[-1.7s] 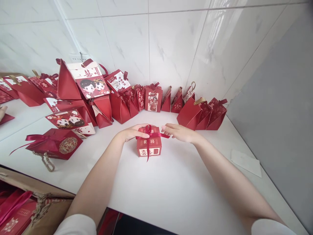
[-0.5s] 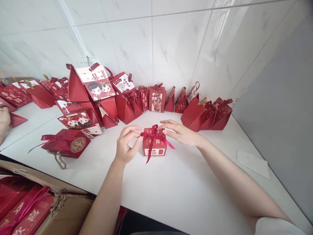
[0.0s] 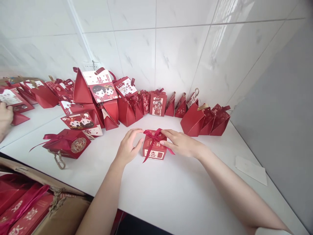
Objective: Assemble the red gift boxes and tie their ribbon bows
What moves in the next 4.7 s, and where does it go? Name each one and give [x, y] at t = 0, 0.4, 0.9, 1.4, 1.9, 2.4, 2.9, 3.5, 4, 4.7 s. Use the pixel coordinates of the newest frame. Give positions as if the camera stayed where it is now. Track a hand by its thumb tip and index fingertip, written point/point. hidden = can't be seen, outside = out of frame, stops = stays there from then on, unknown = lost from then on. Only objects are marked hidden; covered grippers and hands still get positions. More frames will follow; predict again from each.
small red gift box with ribbon bow: [155, 145] [156, 147] [157, 146] [158, 145] [154, 136] [151, 134] [150, 140] [151, 139] [151, 138] [153, 140]
left hand: [142, 139]/[144, 132] [148, 140]/[150, 135] [148, 140]/[152, 132] [151, 141]/[155, 132] [148, 138]/[146, 123] [149, 139]/[141, 123] [148, 137]/[144, 130] [151, 136]/[146, 127] [151, 133]/[146, 126] [153, 136]/[148, 127]
right hand: [162, 141]/[159, 131] [165, 153]/[163, 137] [168, 150]/[162, 135] [162, 154]/[163, 131] [157, 152]/[158, 123] [154, 151]/[157, 125] [151, 155]/[159, 131] [151, 154]/[161, 129] [150, 154]/[158, 129] [151, 155]/[163, 130]

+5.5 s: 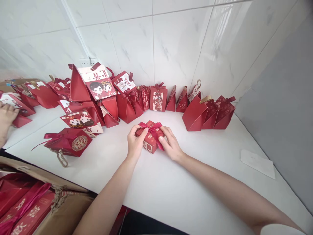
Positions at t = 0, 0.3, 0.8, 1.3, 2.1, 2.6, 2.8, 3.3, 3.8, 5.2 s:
small red gift box with ribbon bow: [151, 136] [151, 137] [153, 137] [163, 138] [163, 123] [163, 125] [163, 125] [161, 119] [167, 124] [167, 124]
left hand: [147, 128]/[145, 127] [146, 128]/[145, 127] [149, 143]/[146, 126] [156, 144]/[156, 125] unknown
right hand: [158, 138]/[158, 126] [158, 135]/[158, 127] [168, 129]/[165, 125] [175, 120]/[162, 125] [169, 123]/[167, 119] [169, 131]/[171, 115] [170, 132]/[172, 115] [175, 124]/[176, 113] [174, 126]/[177, 114] [173, 124]/[174, 123]

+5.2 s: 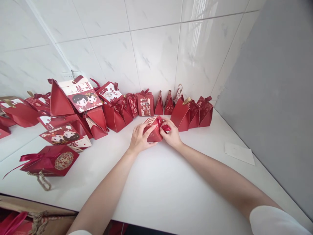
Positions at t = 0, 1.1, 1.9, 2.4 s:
small red gift box with ribbon bow: [156, 129] [149, 128] [148, 136] [147, 138]
left hand: [156, 140]/[155, 126] [141, 130]/[140, 123] [133, 127]/[138, 126] [138, 131]/[143, 126]
right hand: [161, 129]/[162, 128] [167, 124]/[164, 119] [159, 129]/[160, 128] [160, 129]/[161, 129]

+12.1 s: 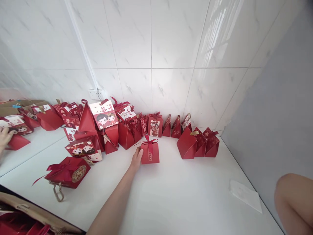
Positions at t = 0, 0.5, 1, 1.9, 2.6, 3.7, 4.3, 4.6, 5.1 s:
small red gift box with ribbon bow: [150, 152] [151, 152] [153, 149] [154, 145] [154, 149] [153, 155] [154, 156] [154, 156] [152, 154]
left hand: [142, 148]/[145, 146] [143, 149]/[144, 146] [144, 147]/[147, 144] [154, 157]/[147, 140] [153, 152]/[145, 141] [145, 146]/[146, 146] [151, 153]/[151, 153] [150, 156]/[151, 154] [142, 146]/[143, 144]

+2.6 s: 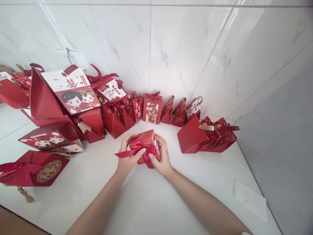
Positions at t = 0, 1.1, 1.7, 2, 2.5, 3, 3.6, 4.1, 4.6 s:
small red gift box with ribbon bow: [146, 148] [144, 158] [145, 158] [145, 157] [142, 159] [144, 155] [145, 154] stops
left hand: [144, 150]/[135, 135] [133, 145]/[134, 144] [142, 152]/[142, 152] [141, 154]/[143, 153] [128, 144]/[132, 140] [142, 153]/[141, 153] stops
right hand: [150, 154]/[156, 137] [161, 138]/[161, 136] [154, 150]/[158, 157] [156, 152]/[159, 157] [162, 151]/[162, 150] [139, 171]/[132, 168] [139, 170]/[132, 169] [139, 167]/[132, 168] [137, 164]/[132, 164]

